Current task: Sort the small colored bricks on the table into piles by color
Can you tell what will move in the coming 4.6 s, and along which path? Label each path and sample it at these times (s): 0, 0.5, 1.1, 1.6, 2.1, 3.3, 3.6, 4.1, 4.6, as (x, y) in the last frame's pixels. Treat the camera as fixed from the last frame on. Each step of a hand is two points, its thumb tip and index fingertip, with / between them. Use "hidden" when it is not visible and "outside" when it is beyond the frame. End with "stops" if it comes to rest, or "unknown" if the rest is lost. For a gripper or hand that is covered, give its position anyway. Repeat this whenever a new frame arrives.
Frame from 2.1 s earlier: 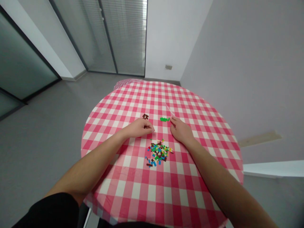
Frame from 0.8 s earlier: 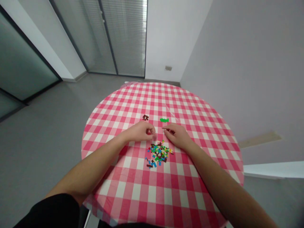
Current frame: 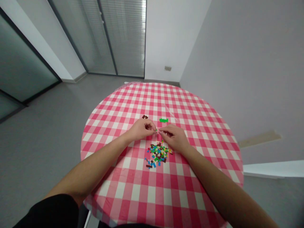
small green brick: (157, 131) (156, 132) (157, 132) (167, 126) (169, 126) (168, 123) stops
right hand: (160, 132)/(158, 131) (159, 133)/(156, 133) (159, 133)/(156, 132) (168, 126)/(166, 126) (171, 126)/(169, 125) stops

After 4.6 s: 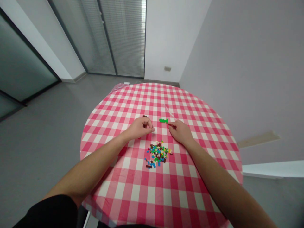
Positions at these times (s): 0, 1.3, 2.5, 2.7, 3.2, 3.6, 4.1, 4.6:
small green brick: hidden hidden (161, 142) (161, 140) (161, 130) (160, 130) (159, 131) (168, 126)
left hand: (154, 130)/(151, 130) (154, 130)/(151, 130) (151, 132)/(150, 132) (152, 132)/(151, 132) (157, 132)/(159, 125) (159, 131)/(159, 125) (158, 131)/(159, 125) (156, 128)/(156, 126)
right hand: (170, 126)/(168, 123) (169, 126)/(167, 124) (163, 141)/(160, 144) (163, 139)/(160, 141) (162, 131)/(163, 127) (161, 133)/(162, 126) (161, 133)/(165, 115) (169, 127)/(170, 118)

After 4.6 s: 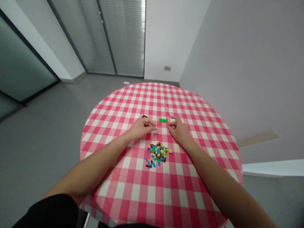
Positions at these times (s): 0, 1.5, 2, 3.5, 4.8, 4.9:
left hand: (156, 128)/(156, 126) (153, 126)/(152, 126) (153, 126)/(152, 126) (150, 134)/(151, 134) (146, 148)/(147, 149) (146, 149)/(148, 149)
right hand: (169, 126)/(170, 118) (170, 127)/(165, 123) (170, 127)/(166, 123) (165, 135)/(161, 135) (161, 148)/(155, 148) (161, 150)/(154, 150)

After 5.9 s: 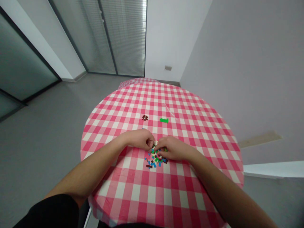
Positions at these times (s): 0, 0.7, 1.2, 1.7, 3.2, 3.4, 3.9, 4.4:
small green brick: (155, 151) (163, 132) (166, 130) (166, 132) (167, 124) stops
right hand: (159, 154)/(152, 154) (164, 133)/(162, 134) (168, 129)/(167, 133) (169, 133)/(167, 134) (171, 129)/(167, 124) stops

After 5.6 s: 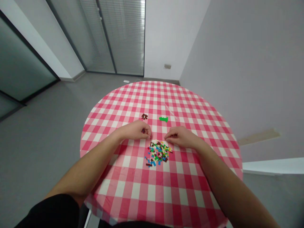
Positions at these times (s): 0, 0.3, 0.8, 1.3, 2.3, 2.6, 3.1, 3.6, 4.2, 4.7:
small green brick: hidden hidden hidden (164, 146) (167, 132) (164, 127) (163, 125) (164, 123) stops
left hand: (148, 137)/(150, 139) (144, 121)/(143, 123) (137, 117)/(136, 119) (138, 118)/(136, 120) stops
right hand: (168, 139)/(164, 140) (167, 145)/(163, 148) (170, 147)/(165, 150) (167, 146)/(164, 149) (173, 134)/(167, 135) (171, 132)/(164, 129) (169, 131)/(163, 127) (169, 130)/(163, 125) stops

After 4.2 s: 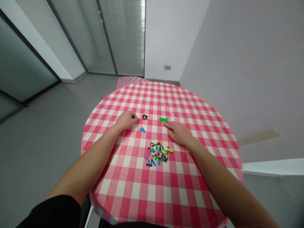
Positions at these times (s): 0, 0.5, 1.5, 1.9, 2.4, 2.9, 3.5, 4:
small green brick: hidden hidden hidden hidden (164, 149) (164, 146) (167, 133) (169, 132)
right hand: (169, 130)/(164, 124) (169, 130)/(163, 123) (173, 149)/(169, 149) (172, 149)/(167, 151) (169, 150)/(164, 152) (168, 145)/(166, 147) (167, 132)/(167, 136) (170, 131)/(172, 135)

